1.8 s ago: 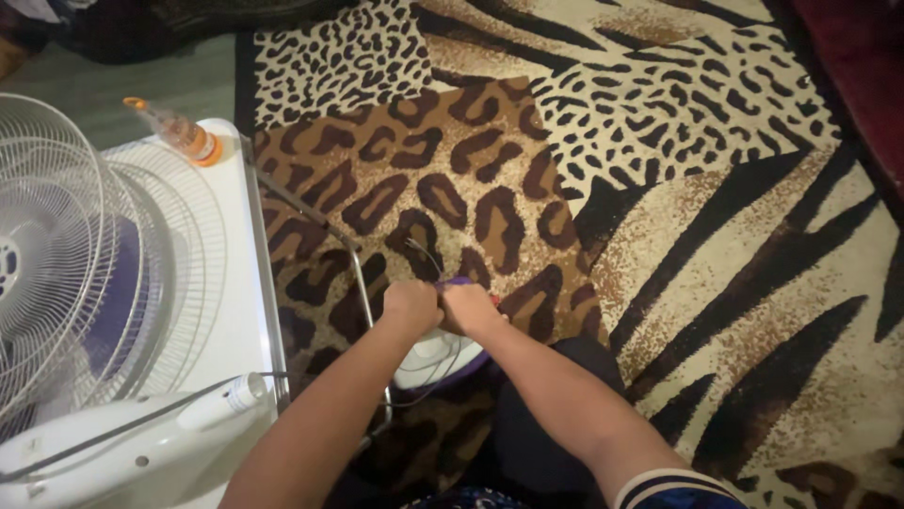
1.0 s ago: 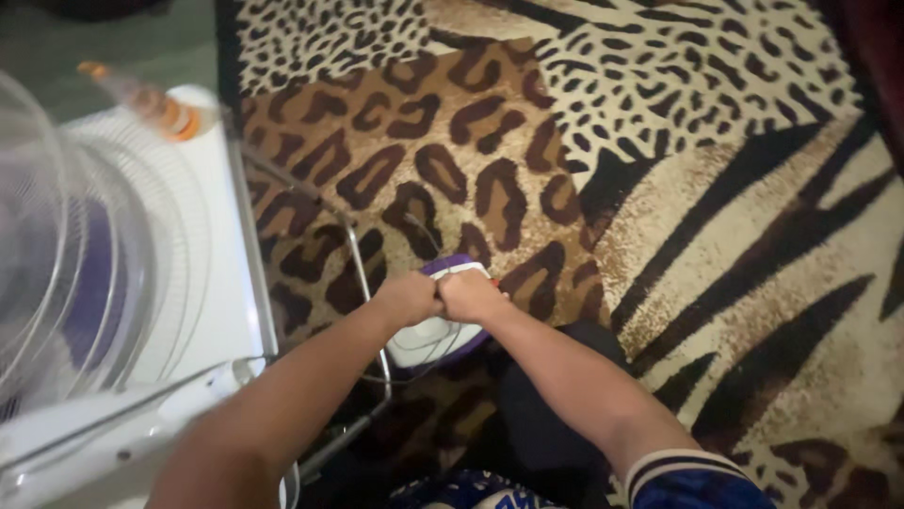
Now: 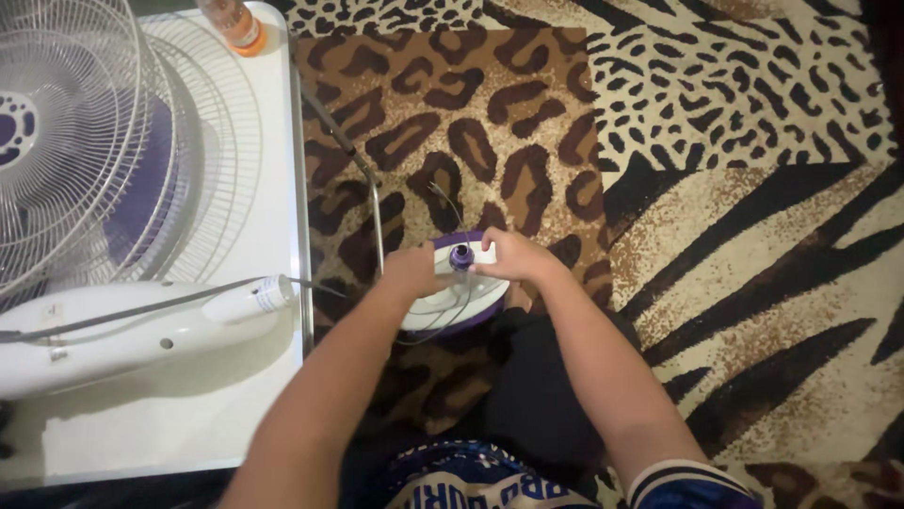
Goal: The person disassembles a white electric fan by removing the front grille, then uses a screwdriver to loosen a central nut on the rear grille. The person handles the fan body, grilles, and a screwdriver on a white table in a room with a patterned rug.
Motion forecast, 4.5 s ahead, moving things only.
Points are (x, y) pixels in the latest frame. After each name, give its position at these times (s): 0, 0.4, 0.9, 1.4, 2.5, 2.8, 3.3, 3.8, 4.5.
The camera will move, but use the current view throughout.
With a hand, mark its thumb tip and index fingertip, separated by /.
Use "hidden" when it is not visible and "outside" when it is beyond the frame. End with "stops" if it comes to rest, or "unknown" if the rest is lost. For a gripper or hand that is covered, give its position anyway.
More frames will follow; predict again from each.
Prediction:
left hand: (456, 285)/(425, 251) (483, 264)/(478, 245) (479, 261)/(471, 247) (477, 262)/(468, 244) (478, 274)/(457, 244) (475, 272)/(458, 243) (475, 267)/(460, 242) (472, 265)/(466, 240) (490, 263)/(475, 242)
right hand: (474, 271)/(489, 250) (462, 272)/(476, 243) (458, 269)/(471, 247) (461, 267)/(465, 244) (458, 261)/(473, 254) (462, 266)/(466, 246) (455, 258)/(468, 246) (460, 259)/(462, 244) (472, 257)/(466, 242)

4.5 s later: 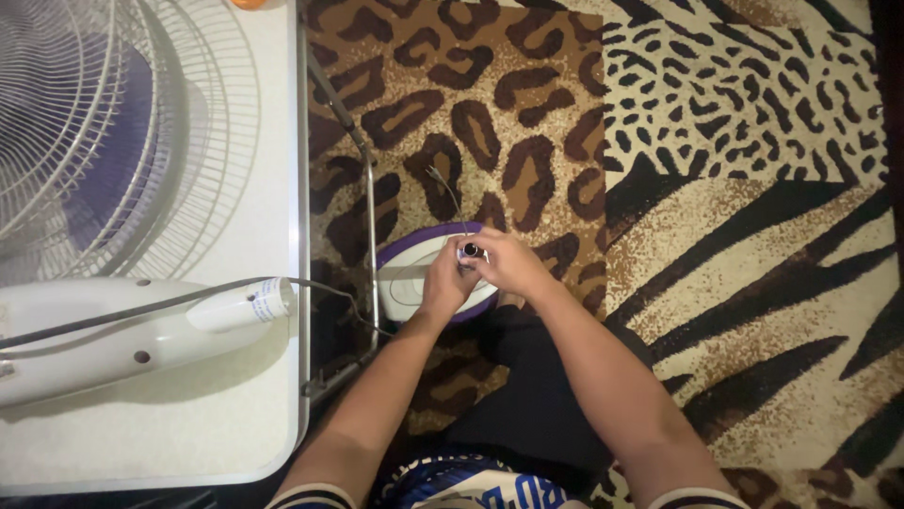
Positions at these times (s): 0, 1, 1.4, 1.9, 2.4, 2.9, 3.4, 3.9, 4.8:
right hand: (466, 262)/(461, 244) (454, 258)/(474, 238) (455, 250)/(464, 245) (455, 269)/(465, 255) (446, 266)/(451, 245) (460, 262)/(463, 256) (459, 247)/(464, 245) (451, 262)/(457, 253) (459, 273)/(470, 252)

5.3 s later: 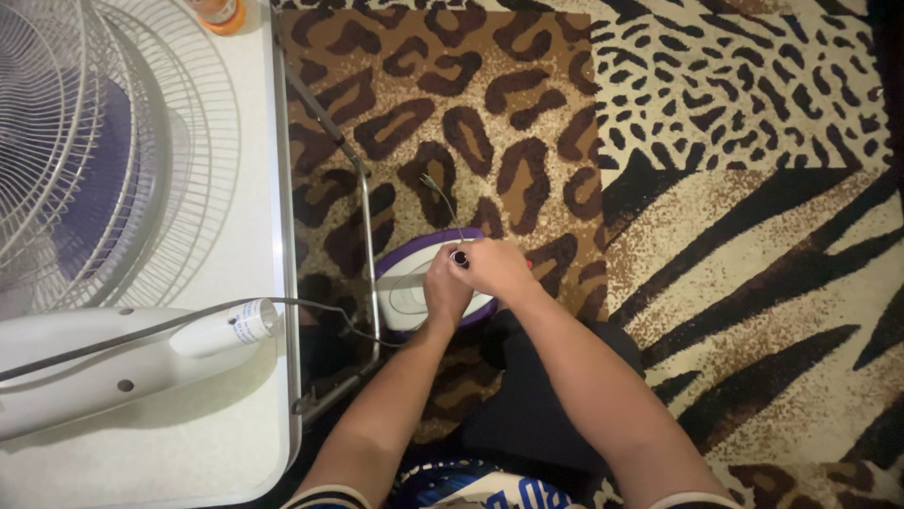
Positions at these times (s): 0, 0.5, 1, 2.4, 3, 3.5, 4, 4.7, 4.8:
red-handled screwdriver: (528, 263) (529, 261) (529, 259) hidden hidden (518, 223) hidden hidden hidden

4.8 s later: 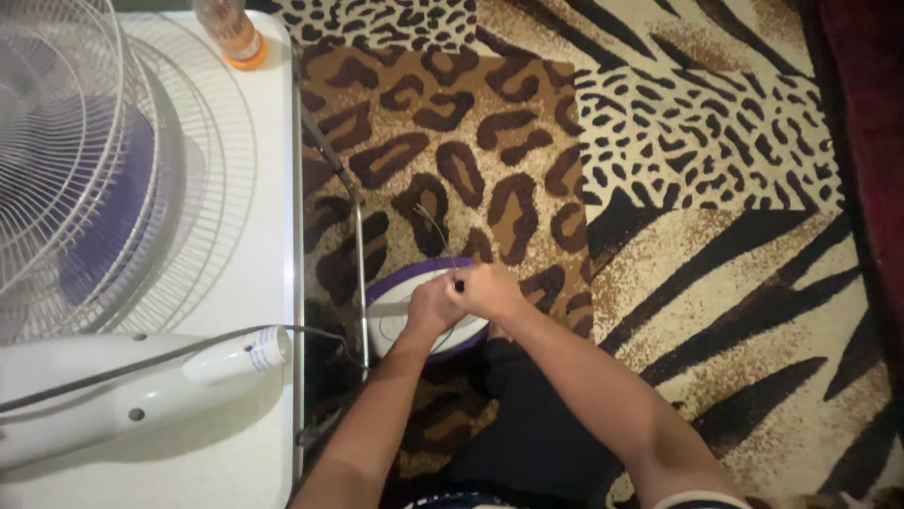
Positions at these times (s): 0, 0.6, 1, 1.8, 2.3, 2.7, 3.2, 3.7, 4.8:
right hand: (449, 287)/(454, 281) (444, 291)/(457, 284) (438, 275)/(459, 275) (443, 284)/(465, 281) (436, 294)/(459, 281) (448, 308)/(450, 279) (453, 310)/(454, 283) (455, 309)/(447, 283) (438, 290)/(448, 279)

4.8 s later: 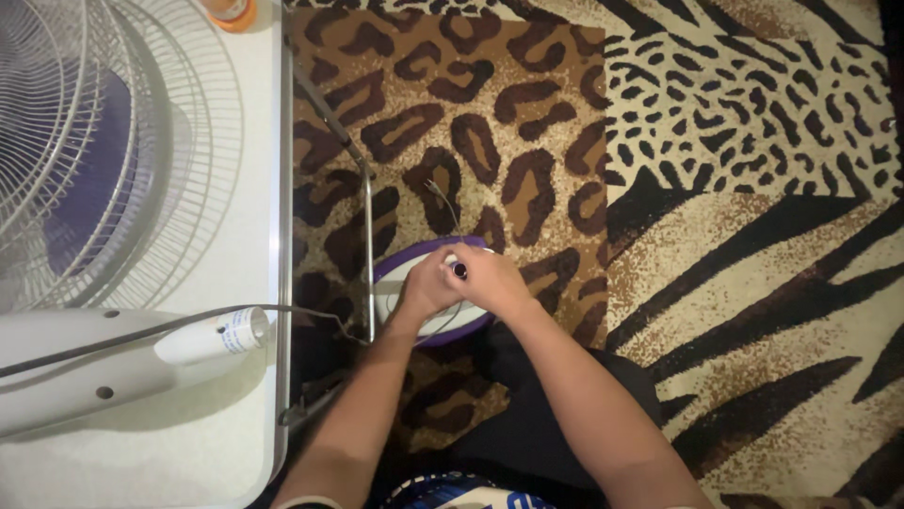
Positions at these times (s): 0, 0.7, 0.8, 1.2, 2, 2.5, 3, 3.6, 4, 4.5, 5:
red-handled screwdriver: hidden hidden hidden hidden hidden hidden (502, 282) (233, 447) (197, 431) (207, 431) (207, 431)
white and purple fan stand with pole: (441, 288) (443, 290) (442, 288) (442, 289) (442, 288) (451, 284) (445, 282) (329, 398) (329, 398) (329, 398) (421, 315)
left hand: (467, 277)/(459, 253) (462, 265)/(463, 264) (465, 264)/(463, 262) (473, 279)/(463, 259) (474, 273)/(464, 259) (480, 271)/(471, 257) (449, 286)/(453, 284) (233, 475)/(209, 472) (193, 459)/(173, 442) outside/(179, 508) (456, 334)/(438, 304)
right hand: (443, 271)/(454, 260) (444, 266)/(469, 262) (446, 264)/(466, 263) (449, 275)/(458, 270) (450, 268)/(455, 264) (462, 259)/(478, 275) (537, 221)/(513, 225) (438, 308)/(436, 293) (495, 276)/(496, 268) (502, 253)/(503, 243) (478, 235)/(466, 245)

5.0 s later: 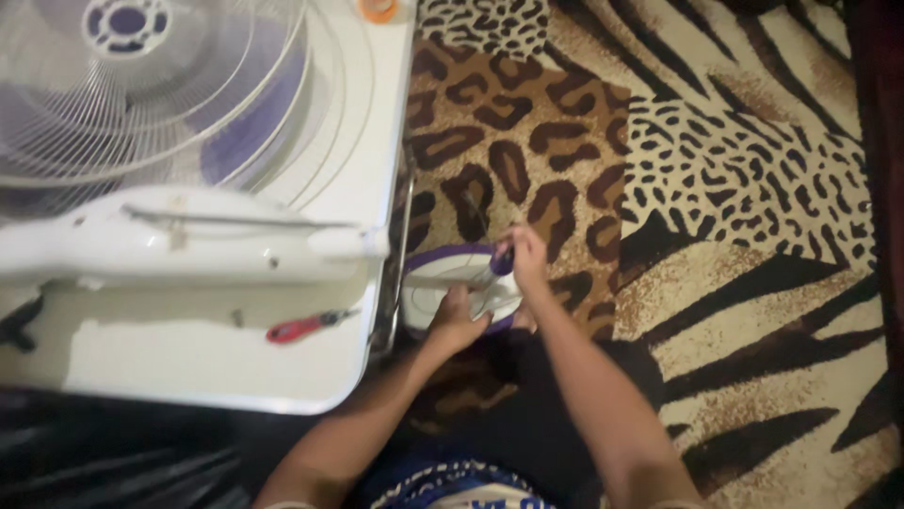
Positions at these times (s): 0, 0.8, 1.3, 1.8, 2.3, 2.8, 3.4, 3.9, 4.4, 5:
white and purple fan stand with pole: (469, 287) (493, 268) (490, 266) (487, 267) (491, 268) (491, 268) (489, 267) (494, 260) (491, 269) (487, 270)
left hand: (490, 316)/(475, 288) (513, 271)/(508, 263) (512, 272)/(509, 266) (511, 264)/(510, 263) (514, 264)/(511, 261) (507, 261)/(506, 262) (517, 271)/(509, 262) (530, 269)/(518, 264) (512, 275)/(508, 269) (508, 277)/(502, 269)
right hand: (517, 231)/(504, 240) (501, 245)/(495, 273) (500, 245)/(497, 274) (499, 243)/(498, 270) (498, 242)/(497, 268) (493, 243)/(493, 271) (563, 208)/(528, 227) (508, 252)/(500, 259) (503, 244)/(499, 270) (491, 244)/(493, 271)

